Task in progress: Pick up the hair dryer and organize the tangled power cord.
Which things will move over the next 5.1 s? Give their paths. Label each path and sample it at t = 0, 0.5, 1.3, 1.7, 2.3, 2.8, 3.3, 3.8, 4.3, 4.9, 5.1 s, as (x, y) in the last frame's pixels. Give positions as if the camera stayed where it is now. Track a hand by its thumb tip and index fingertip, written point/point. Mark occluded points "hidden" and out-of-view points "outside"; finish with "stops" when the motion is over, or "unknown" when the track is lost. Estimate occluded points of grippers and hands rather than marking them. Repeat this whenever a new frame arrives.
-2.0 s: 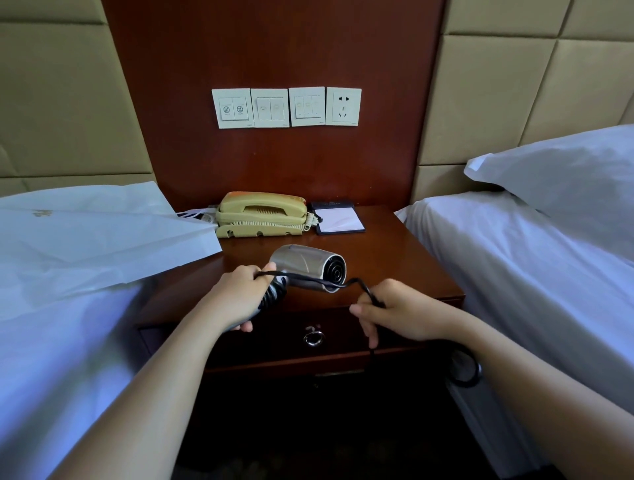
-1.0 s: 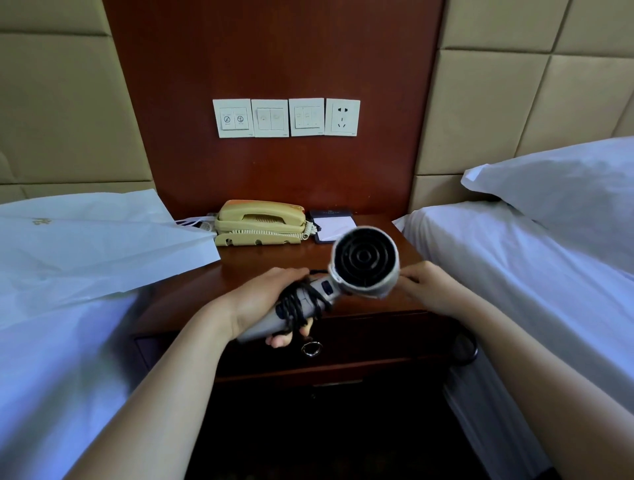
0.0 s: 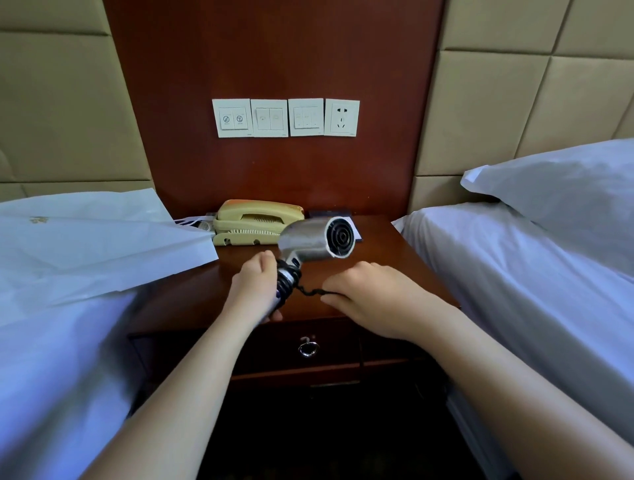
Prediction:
silver hair dryer with black cord: (297, 252) (323, 270) (322, 261) (325, 262) (281, 260) (325, 305) (292, 253) (254, 230) (302, 256) (329, 264) (327, 266)
left hand: (266, 249)/(278, 267) (305, 272)/(315, 284) (315, 275)/(300, 271) (309, 262)/(295, 271) (268, 253)/(254, 274) (297, 282)/(296, 301) (273, 255)/(300, 292) (259, 264)/(260, 255) (304, 302)/(282, 264) (312, 270)/(305, 279) (303, 270)/(295, 279)
right hand: (317, 290)/(336, 301) (327, 267)/(326, 275) (320, 312)/(321, 287) (324, 322)/(324, 334) (340, 296)/(341, 314) (386, 234)/(416, 253) (359, 276)/(380, 291) (328, 316)/(342, 318) (311, 304)/(323, 300) (351, 234)/(352, 269) (348, 256)/(365, 271)

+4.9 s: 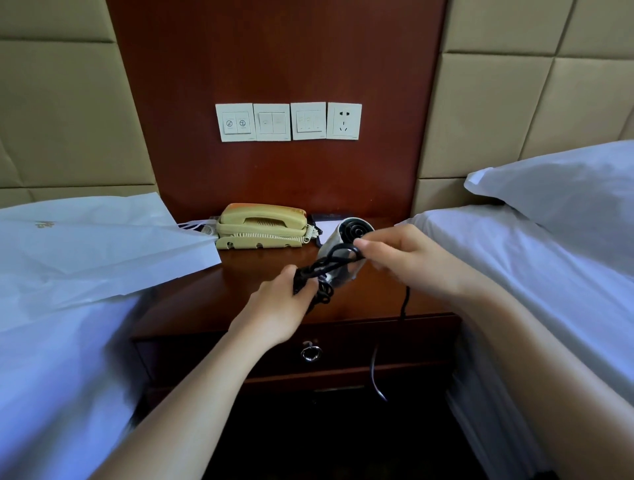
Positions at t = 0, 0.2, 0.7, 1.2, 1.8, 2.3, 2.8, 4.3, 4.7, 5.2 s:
silver hair dryer with black cord: (332, 267) (329, 270) (280, 271) (286, 254) (300, 257) (318, 300) (354, 273) (342, 286) (371, 314) (327, 232)
left hand: (314, 274)/(307, 283) (305, 274)/(297, 283) (249, 272)/(253, 274) (262, 258)/(255, 273) (287, 261)/(270, 266) (282, 285)/(280, 301) (305, 268)/(319, 315) (319, 278)/(312, 293) (323, 292)/(314, 322) (285, 249)/(304, 277)
right hand: (353, 237)/(354, 273) (350, 259)/(368, 275) (422, 227)/(448, 256) (349, 330)/(360, 354) (315, 314)/(314, 331) (381, 230)/(396, 266) (399, 264)/(404, 284) (358, 248)/(380, 263) (393, 224)/(424, 248) (384, 259)/(394, 285)

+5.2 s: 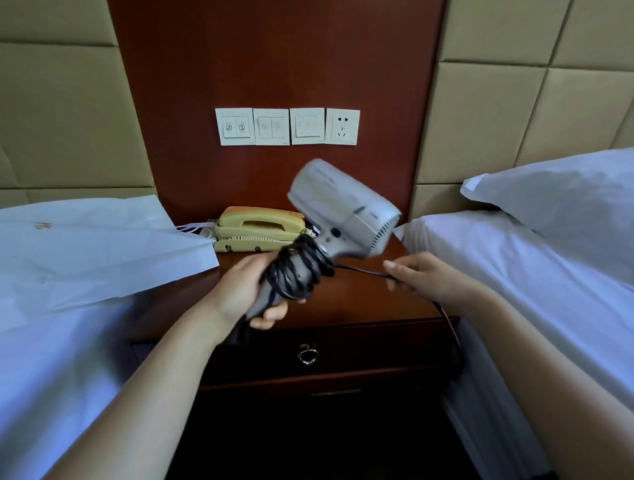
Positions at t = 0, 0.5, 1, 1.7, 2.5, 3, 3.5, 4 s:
silver hair dryer with black cord: (325, 236) (288, 246) (321, 287) (362, 330) (323, 254) (254, 235) (251, 244) (347, 316)
left hand: (283, 252)/(302, 280) (247, 271)/(269, 278) (299, 250)/(303, 309) (316, 308)/(311, 332) (282, 261)/(298, 294) (227, 242)/(265, 261) (234, 246)/(246, 256) (315, 265)/(342, 306)
right hand: (381, 263)/(391, 289) (317, 326)/(315, 344) (317, 274)/(340, 293) (346, 263)/(383, 275) (374, 266)/(390, 287) (321, 312)/(338, 333) (298, 307)/(326, 311) (325, 272)/(349, 268)

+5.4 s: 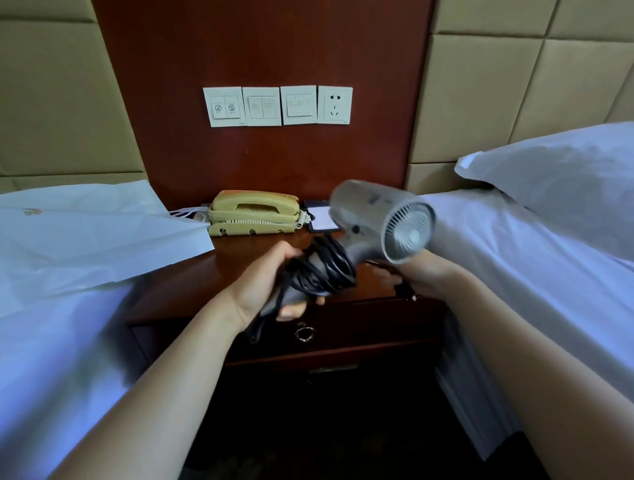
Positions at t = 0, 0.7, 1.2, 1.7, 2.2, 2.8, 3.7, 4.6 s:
silver hair dryer with black cord: (349, 247) (277, 217) (285, 220) (294, 214) (281, 214) (282, 229) (301, 227) (300, 239)
left hand: (301, 251)/(325, 285) (258, 233)/(280, 245) (269, 231)/(293, 241) (278, 225)/(306, 247) (281, 224)/(308, 225) (290, 231)/(310, 236) (286, 231)/(317, 238) (294, 244)/(303, 236)
right hand: (376, 267)/(375, 269) (294, 279)/(294, 273) (317, 241)/(299, 251) (302, 251)/(307, 270) (309, 243)/(318, 255) (307, 255)/(316, 273) (305, 248)/(326, 273) (311, 248)/(328, 263)

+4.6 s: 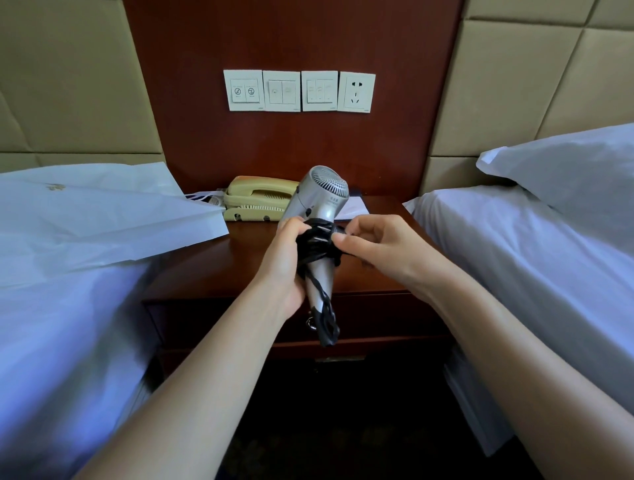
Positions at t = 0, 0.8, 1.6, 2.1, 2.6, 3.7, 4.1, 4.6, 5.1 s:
silver hair dryer with black cord: (319, 226) (357, 222) (357, 233) (364, 255) (356, 237) (342, 220) (342, 210) (335, 208) (342, 219)
left hand: (312, 231)/(321, 223) (345, 218)/(354, 213) (356, 232)/(363, 232) (364, 249)/(368, 245) (359, 233)/(364, 229) (338, 217)/(339, 220) (347, 224)/(354, 214) (340, 215)/(341, 206) (345, 232)/(351, 214)
right hand: (330, 235)/(347, 251) (361, 221)/(378, 247) (360, 251)/(363, 232) (365, 277)/(369, 258) (354, 259)/(370, 242) (349, 227)/(374, 245) (359, 212)/(376, 239) (365, 210)/(364, 209) (351, 216)/(338, 229)

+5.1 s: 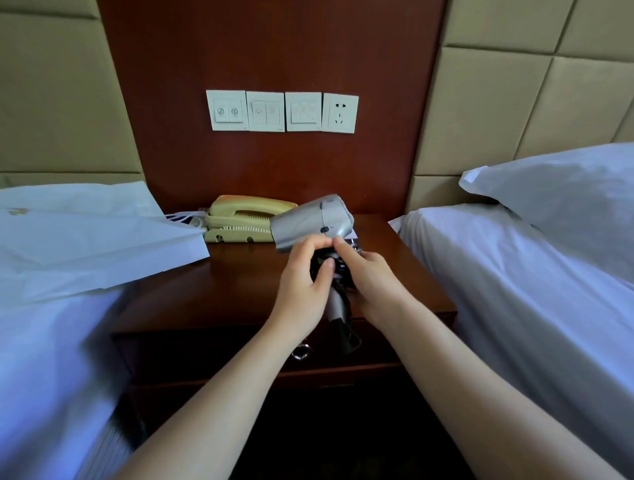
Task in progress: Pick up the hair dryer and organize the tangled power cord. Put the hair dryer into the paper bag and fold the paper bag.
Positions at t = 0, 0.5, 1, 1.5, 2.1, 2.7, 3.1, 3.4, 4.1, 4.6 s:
white paper bag: (83, 242) (83, 242) (83, 242) (83, 242) (83, 242) (7, 251) (5, 256) outside (211, 230) (265, 257)
left hand: (328, 257)/(334, 238) (311, 246)/(321, 240) (323, 253)/(326, 249) (319, 258)/(319, 254) (214, 283)/(220, 287) (96, 257)/(74, 215) (86, 273)/(64, 227) (75, 277)/(42, 230) (139, 286)/(93, 247) (121, 299)/(65, 300)
right hand: (334, 240)/(321, 253) (339, 243)/(329, 251) (346, 242)/(339, 258) (352, 241)/(355, 235) (280, 272)/(274, 282) (197, 234)/(204, 243) (185, 223)/(194, 234) (177, 223)/(177, 230) (325, 183)/(324, 206) (406, 258)/(400, 278)

